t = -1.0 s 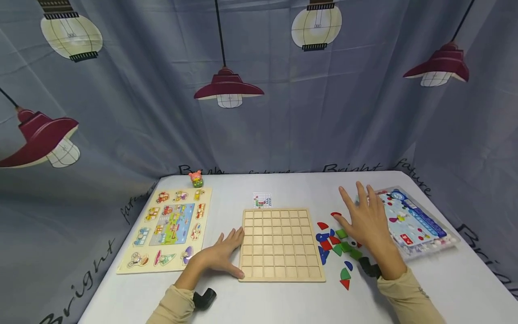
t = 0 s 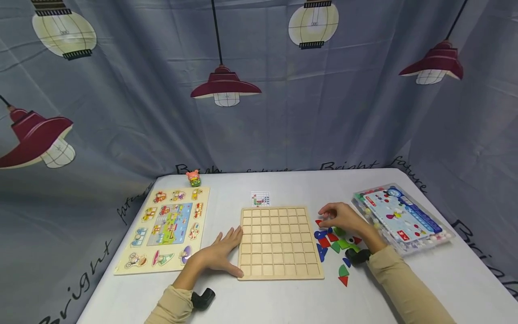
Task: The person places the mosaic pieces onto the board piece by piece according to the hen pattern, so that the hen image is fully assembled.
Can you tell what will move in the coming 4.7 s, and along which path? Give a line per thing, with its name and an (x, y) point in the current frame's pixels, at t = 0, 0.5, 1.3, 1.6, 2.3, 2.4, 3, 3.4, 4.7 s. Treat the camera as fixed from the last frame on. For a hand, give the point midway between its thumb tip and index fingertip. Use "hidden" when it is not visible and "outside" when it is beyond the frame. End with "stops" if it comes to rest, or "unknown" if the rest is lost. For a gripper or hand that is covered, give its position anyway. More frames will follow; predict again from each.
red quarter-circle mosaic piece: (319, 222) (319, 222) (320, 223) (320, 222) (320, 221) (319, 221) (317, 218) (304, 216) (259, 219)
right hand: (325, 221) (323, 225) (324, 225) (324, 225) (324, 224) (324, 223) (322, 221) (309, 218) (264, 222)

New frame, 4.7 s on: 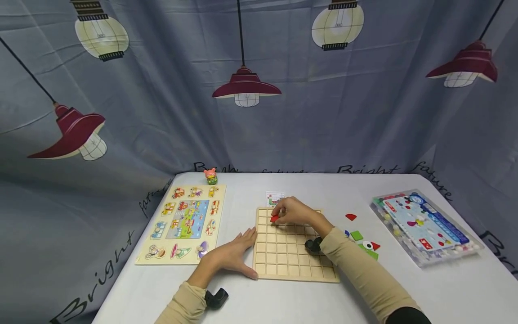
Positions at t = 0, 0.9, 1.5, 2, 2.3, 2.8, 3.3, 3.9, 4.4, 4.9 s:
right hand: (279, 222) (276, 223) (275, 224) (276, 224) (284, 225) (308, 225) (342, 227) (369, 243) stops

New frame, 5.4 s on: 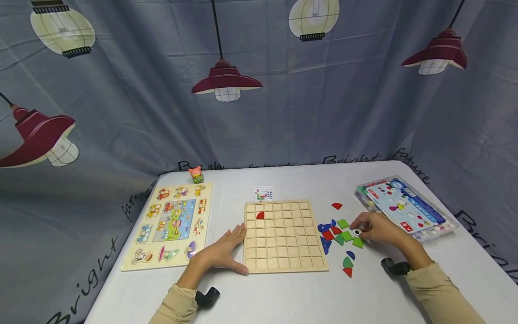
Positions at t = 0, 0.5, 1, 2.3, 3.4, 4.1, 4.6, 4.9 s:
white square eye piece: (356, 231) (356, 231) (356, 232) (308, 216) (276, 217) (260, 222) stops
right hand: (360, 234) (359, 235) (361, 235) (313, 217) (280, 221) (264, 226) stops

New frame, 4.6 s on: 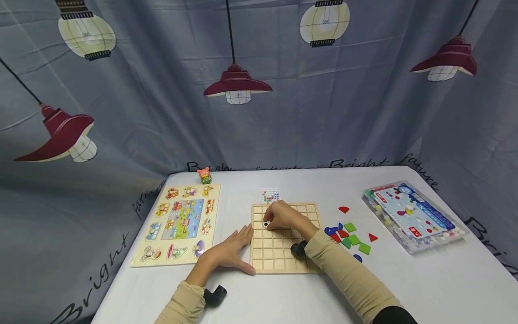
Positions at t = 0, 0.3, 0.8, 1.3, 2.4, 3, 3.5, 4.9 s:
right hand: (270, 228) (270, 228) (270, 228) (274, 227) (340, 238) (353, 269) (362, 283) (357, 281)

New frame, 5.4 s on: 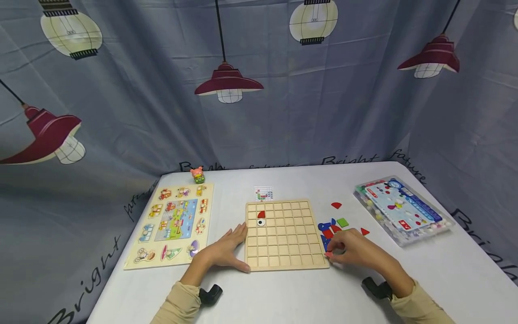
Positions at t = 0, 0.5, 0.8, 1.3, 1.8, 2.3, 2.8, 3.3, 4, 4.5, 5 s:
red triangle mosaic piece: (329, 255) (304, 240) (287, 234) (268, 225) (255, 222) stops
right hand: (334, 258) (308, 242) (293, 237) (271, 228) (260, 225) (257, 227) (258, 227) (259, 227) (276, 220) (310, 219) (332, 224)

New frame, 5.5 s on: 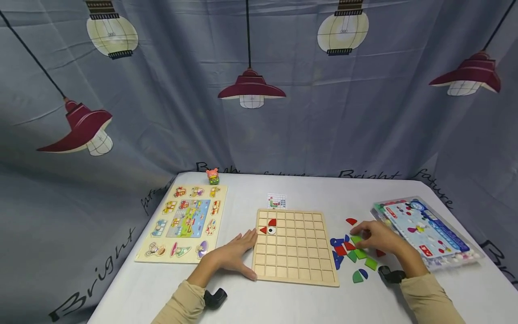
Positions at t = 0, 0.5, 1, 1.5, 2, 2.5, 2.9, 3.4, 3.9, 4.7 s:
light green square mosaic piece: (356, 238) (358, 242) (358, 242) (354, 237) (333, 232) (310, 232) (291, 231) (271, 234) (271, 239) (271, 239)
right hand: (358, 242) (363, 245) (363, 245) (359, 241) (337, 235) (314, 234) (294, 234) (275, 237) (275, 241) (275, 242)

